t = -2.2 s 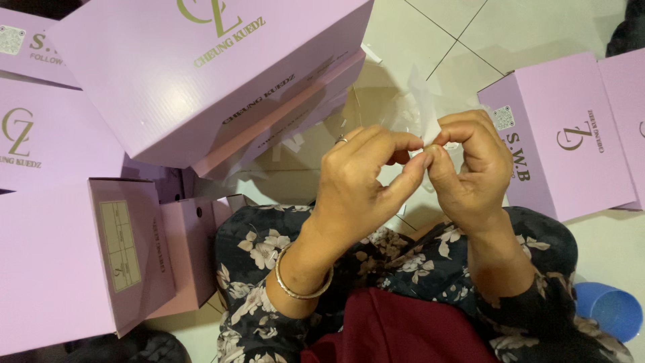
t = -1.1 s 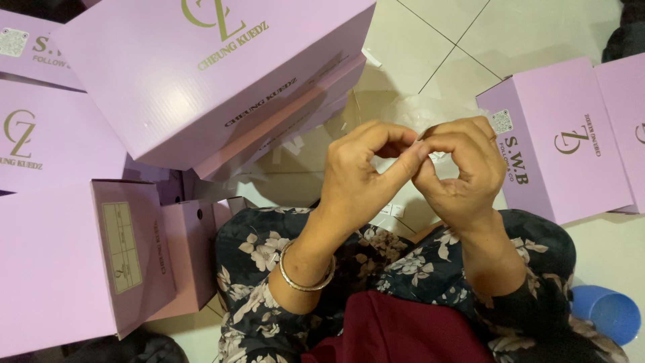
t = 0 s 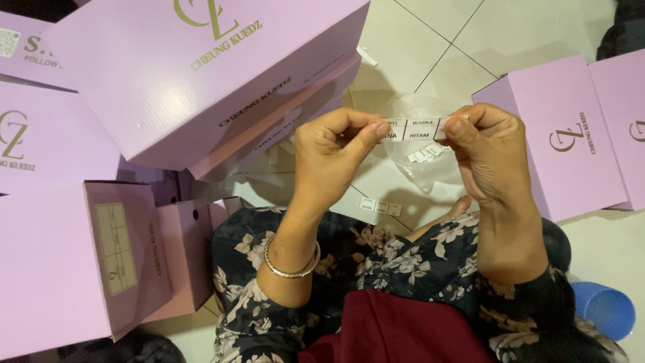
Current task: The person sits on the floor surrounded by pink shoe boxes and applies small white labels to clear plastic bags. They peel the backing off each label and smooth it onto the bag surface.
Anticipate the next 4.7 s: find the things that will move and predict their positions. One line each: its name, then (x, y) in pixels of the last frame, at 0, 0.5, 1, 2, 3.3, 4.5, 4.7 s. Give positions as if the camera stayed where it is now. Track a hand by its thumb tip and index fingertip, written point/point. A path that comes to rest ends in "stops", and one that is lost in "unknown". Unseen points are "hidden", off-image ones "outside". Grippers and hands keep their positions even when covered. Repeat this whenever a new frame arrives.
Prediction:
white printed label: (419, 129) (434, 118) (433, 118) hidden hidden hidden hidden
white printed label: (380, 207) (380, 207) (380, 207) (380, 207) (380, 207) (365, 202) (364, 203)
clear plastic bag: (421, 156) (421, 156) (421, 156) (434, 130) (411, 128) (416, 143) (416, 142)
left hand: (384, 124)/(384, 119) (387, 130)/(388, 126) (394, 125)/(396, 133) (407, 146)/(393, 109) (375, 144)/(398, 108) (385, 131)/(401, 98) (385, 130)/(401, 98)
right hand: (454, 120)/(456, 126) (476, 103)/(474, 114) (472, 113)/(454, 106) (410, 124)/(404, 115) (402, 174)/(401, 170) (370, 188)/(368, 176) (369, 189)/(366, 170)

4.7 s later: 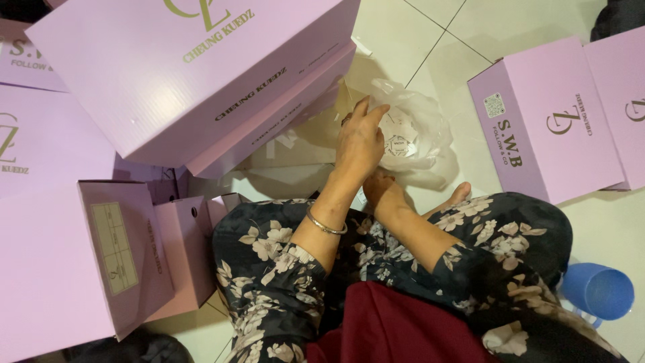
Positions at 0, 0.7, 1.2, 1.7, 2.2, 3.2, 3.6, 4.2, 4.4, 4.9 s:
white printed label: hidden hidden hidden hidden hidden hidden hidden (404, 128) (414, 132) (451, 112)
clear plastic bag: (413, 131) (417, 134) (415, 129) (413, 148) (417, 133) (415, 136) (416, 135) (404, 138) (408, 139) (395, 116)
left hand: (381, 121)/(396, 88) (382, 120)/(397, 90) (380, 116)/(396, 93) (377, 128)/(399, 99) (390, 145)/(398, 109) (381, 139)/(396, 105) (381, 135)/(395, 105) (376, 140)/(391, 105) (375, 138)/(387, 103) (405, 108)/(406, 100)
right hand: (367, 181)/(363, 162) (375, 180)/(368, 165) (362, 181)/(362, 175) (384, 115)/(397, 127) (383, 151)/(391, 126) (384, 134)/(385, 116) (382, 139)/(386, 119) (398, 147)/(401, 109) (414, 144)/(409, 113) (456, 111)/(455, 105)

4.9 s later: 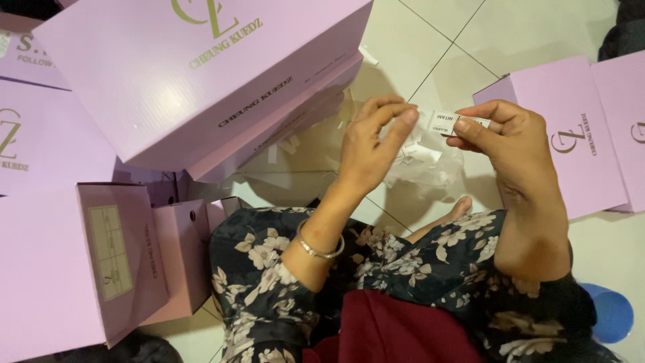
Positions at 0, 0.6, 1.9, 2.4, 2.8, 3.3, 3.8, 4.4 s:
white printed label: (456, 124) (430, 127) (408, 150) (406, 166) (411, 153) (400, 124) stops
left hand: (409, 119)/(410, 110) (394, 119)/(389, 109) (433, 144)/(425, 131) (433, 142)/(425, 131) (432, 144)/(423, 127) (432, 145)/(417, 106) (435, 147)/(418, 111) (431, 144)/(413, 108)
right hand: (460, 124)/(459, 117) (470, 134)/(467, 128) (440, 152)/(439, 144) (438, 149)/(440, 142) (439, 151)/(438, 146) (445, 147)/(444, 146) (451, 149)/(447, 149) (454, 146)/(446, 148)

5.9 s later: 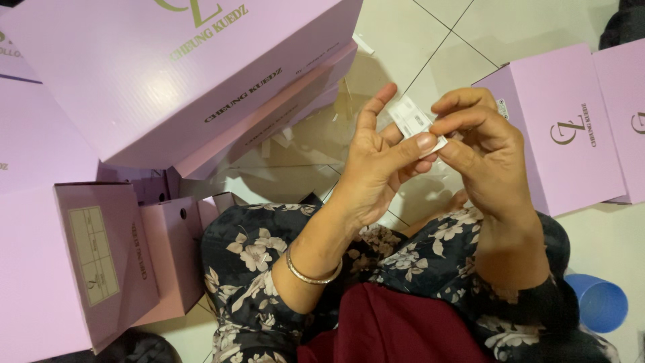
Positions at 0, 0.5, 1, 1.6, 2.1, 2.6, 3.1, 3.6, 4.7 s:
white printed label: (415, 125) (432, 146) (431, 153) (434, 148) (481, 116) (510, 106) (518, 111) stops
stack of pink shoe boxes: (202, 74) (202, 74) (202, 74) (202, 74) (306, 67) (344, 42) (445, 12) (448, 5) (448, 5)
pink shoe box: (12, 52) (12, 52) (12, 52) (12, 52) (12, 52) (12, 52) (12, 52) (102, 63) (230, 94)
left hand: (423, 138)/(390, 90) (419, 148)/(420, 145) (423, 161)/(420, 164) (423, 147)/(416, 144) (197, 120)/(194, 119) (228, 60)/(249, 58) outside/(331, 17) (190, 84)/(212, 14) (324, 104)/(325, 98)
right hand: (437, 143)/(441, 132) (442, 150)/(446, 145) (434, 161)/(440, 157) (443, 149)/(446, 151) (500, 103)/(494, 101) (535, 85)/(527, 86) (543, 96)/(536, 95) (538, 97)/(538, 103) (527, 103)/(532, 105)

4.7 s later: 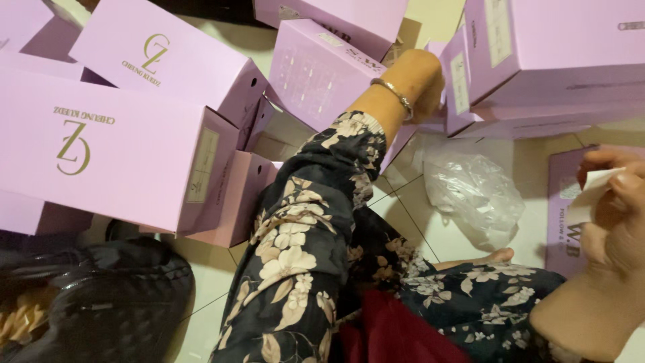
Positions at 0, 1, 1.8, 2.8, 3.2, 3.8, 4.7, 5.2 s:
white printed label: (592, 195) (574, 195) (548, 207) (487, 179) (475, 169) (469, 210) (472, 154) (472, 158)
pink shoe box: (328, 86) (324, 115) (337, 110) stops
pink shoe box: (338, 20) (338, 20) hidden (336, 22) (339, 38) stops
left hand: (397, 122)/(400, 118) (422, 153)/(408, 133) unknown
right hand: (610, 190)/(615, 193) (593, 182)/(592, 186) (567, 193)/(561, 195) (505, 166)/(505, 164) (485, 151)/(486, 146) (470, 207)/(476, 201) (473, 208)/(482, 197) (481, 210)/(482, 208)

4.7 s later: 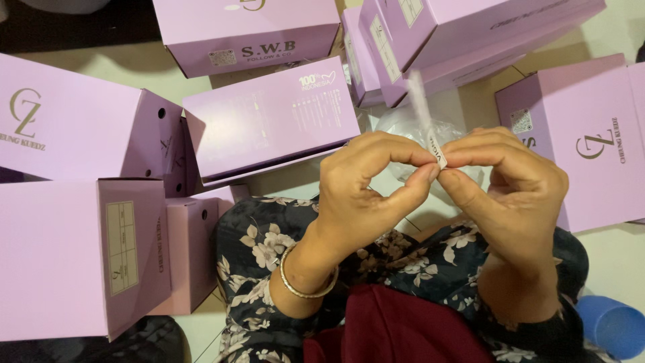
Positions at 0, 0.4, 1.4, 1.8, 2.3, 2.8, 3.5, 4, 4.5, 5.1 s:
white printed label: (425, 121) (427, 125) (435, 139) (434, 143) (432, 150) (432, 156) (427, 168) (423, 166) (436, 150) (435, 151)
left hand: (434, 169)/(427, 161) (436, 173)/(429, 167) (434, 180)/(431, 173) (432, 186)/(427, 181) (432, 191)/(429, 183) (428, 194)/(429, 183) (426, 200)/(424, 189) (426, 196)/(424, 185) (432, 177)/(432, 166) (428, 177)/(426, 167)
right hand: (442, 174)/(447, 161) (450, 173)/(450, 171) (441, 178)/(447, 174) (435, 186)/(443, 178) (438, 189)/(442, 189) (438, 192)/(442, 195) (436, 206)/(441, 206) (434, 202)/(439, 199) (453, 176)/(449, 178) (440, 181)/(443, 182)

